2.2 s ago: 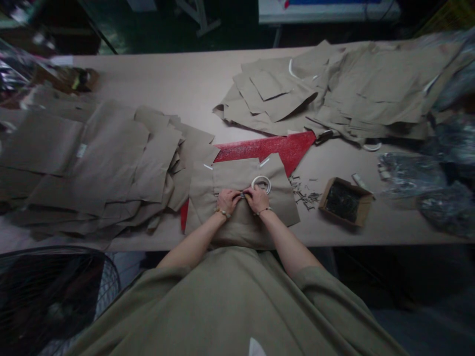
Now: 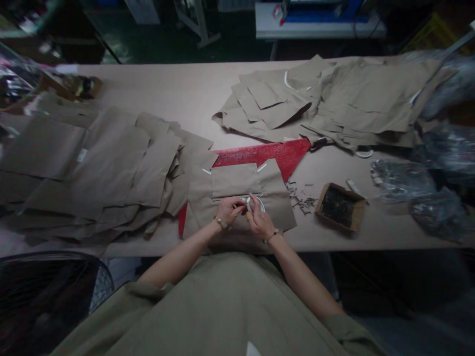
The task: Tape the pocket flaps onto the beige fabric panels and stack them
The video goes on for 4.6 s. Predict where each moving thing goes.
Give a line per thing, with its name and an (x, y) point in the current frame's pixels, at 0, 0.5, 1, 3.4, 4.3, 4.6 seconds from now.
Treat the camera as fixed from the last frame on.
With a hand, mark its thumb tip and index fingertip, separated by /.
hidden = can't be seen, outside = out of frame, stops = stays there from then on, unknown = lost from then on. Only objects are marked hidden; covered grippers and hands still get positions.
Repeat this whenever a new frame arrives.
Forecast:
white tape roll: (255, 206) (247, 219) (297, 194) (296, 224) (356, 216) (350, 216)
beige fabric panel with pocket: (239, 203) (239, 203) (239, 203) (287, 98) stops
beige fabric panel with pocket: (84, 158) (84, 158) (84, 158) (218, 220) (240, 202) (238, 202)
left hand: (245, 206)/(247, 205) (242, 220)/(243, 216) (235, 201)/(235, 194) (230, 234)/(230, 234) (240, 198)/(232, 193) (222, 212)/(220, 207)
right hand: (248, 212)/(250, 194) (245, 221)/(241, 219) (283, 194)/(290, 186) (285, 224)/(285, 217) (331, 209)/(333, 205) (332, 210)/(330, 210)

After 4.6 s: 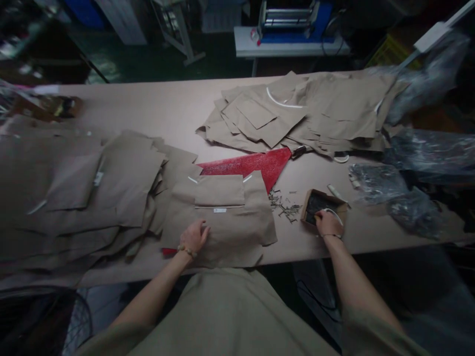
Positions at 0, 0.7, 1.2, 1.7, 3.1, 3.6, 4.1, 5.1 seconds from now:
white tape roll: (332, 220) (332, 217) (333, 215) (307, 220) (241, 200) stops
left hand: (207, 227)/(205, 221) (223, 215)/(221, 214) (223, 213)/(221, 213) (235, 234)/(238, 228) (214, 211)/(215, 208) (217, 212)/(217, 210) stops
right hand: (316, 216)/(314, 215) (322, 214)/(320, 208) (325, 213)/(326, 207) (284, 214)/(287, 212) (224, 211)/(224, 210) stops

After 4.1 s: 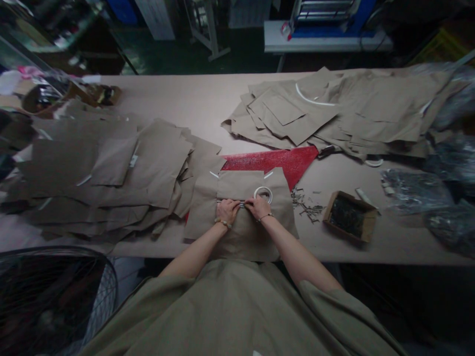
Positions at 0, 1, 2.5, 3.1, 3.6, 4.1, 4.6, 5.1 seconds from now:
white tape roll: (263, 196) (262, 196) (260, 193) (263, 215) (249, 227) (255, 229) (257, 220) (301, 202)
left hand: (240, 206)/(240, 204) (241, 206)/(242, 204) (240, 206)/(233, 204) (254, 215)/(256, 214) (242, 222)/(245, 220) (248, 217)/(250, 221) (256, 216)/(259, 214) (240, 207)/(244, 205)
right hand: (245, 204)/(245, 204) (246, 204)/(245, 203) (243, 206)/(246, 203) (255, 224)/(261, 200) (251, 227)/(248, 225) (255, 218)/(256, 222) (260, 216)/(257, 217) (289, 201)/(292, 194)

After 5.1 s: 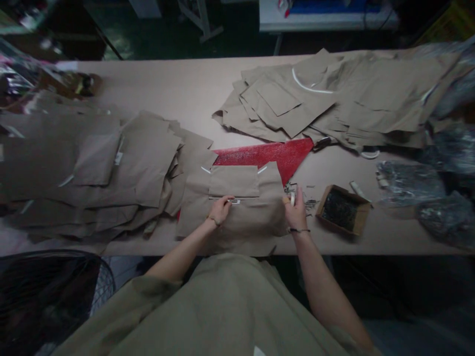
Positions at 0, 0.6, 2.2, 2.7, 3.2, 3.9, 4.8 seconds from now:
white tape roll: (293, 198) (301, 202) (311, 150) (329, 225) (359, 219) (304, 209) (258, 191)
beige fabric panel with pocket: (234, 206) (235, 206) (280, 96) stops
beige fabric panel with pocket: (120, 160) (120, 160) (122, 158) (122, 159) (148, 137) (249, 207) (238, 200)
left hand: (232, 204)/(236, 201) (232, 201)/(236, 198) (173, 168)/(164, 162) (166, 169)/(159, 170) (182, 161)/(184, 159) (244, 201)/(244, 195) (234, 194)/(231, 193)
right hand: (281, 197)/(285, 189) (280, 196)/(284, 197) (331, 137)/(325, 134) (311, 223)/(310, 217) (333, 210)/(333, 208) (294, 212)/(291, 206) (244, 196)/(241, 192)

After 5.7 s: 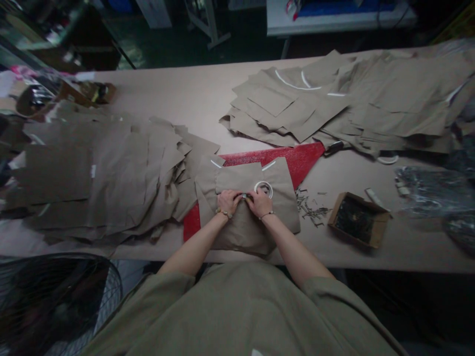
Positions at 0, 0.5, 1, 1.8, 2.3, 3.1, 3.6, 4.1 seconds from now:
white tape roll: (263, 191) (263, 191) (262, 185) (262, 184) (260, 184) (260, 215) (252, 223) (318, 197)
left hand: (241, 196)/(241, 194) (242, 196)/(242, 194) (238, 195)/(239, 194) (240, 196)/(239, 196) (238, 196)/(235, 191) (249, 215)/(251, 219) (247, 220)/(249, 224) (241, 195)/(239, 188)
right hand: (248, 197)/(247, 195) (246, 195)/(247, 195) (247, 193)/(245, 192) (245, 195)/(248, 193) (243, 195)/(247, 193) (252, 221)/(252, 201) (250, 217)/(249, 220) (294, 189)/(298, 189)

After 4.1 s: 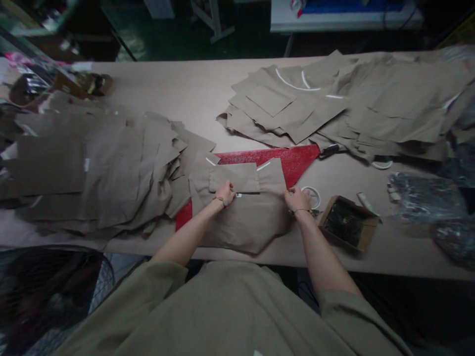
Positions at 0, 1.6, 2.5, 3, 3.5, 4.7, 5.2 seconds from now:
white tape roll: (310, 199) (322, 139) (368, 242) (366, 235) (285, 215) (253, 189) (253, 189)
beige fabric panel with pocket: (240, 201) (285, 99) stops
beige fabric panel with pocket: (88, 167) (215, 188) (235, 206) (229, 206) stops
left hand: (234, 193)/(233, 187) (228, 235)/(232, 236) (242, 198)/(235, 198) (225, 208)/(219, 205) (249, 225)/(250, 216) (227, 197)/(230, 198) (226, 197)/(229, 198)
right hand: (287, 190)/(291, 190) (326, 126)/(326, 122) (339, 228)/(341, 223) (343, 227)/(344, 226) (276, 214)/(278, 213) (233, 197)/(235, 197) (233, 197)/(235, 197)

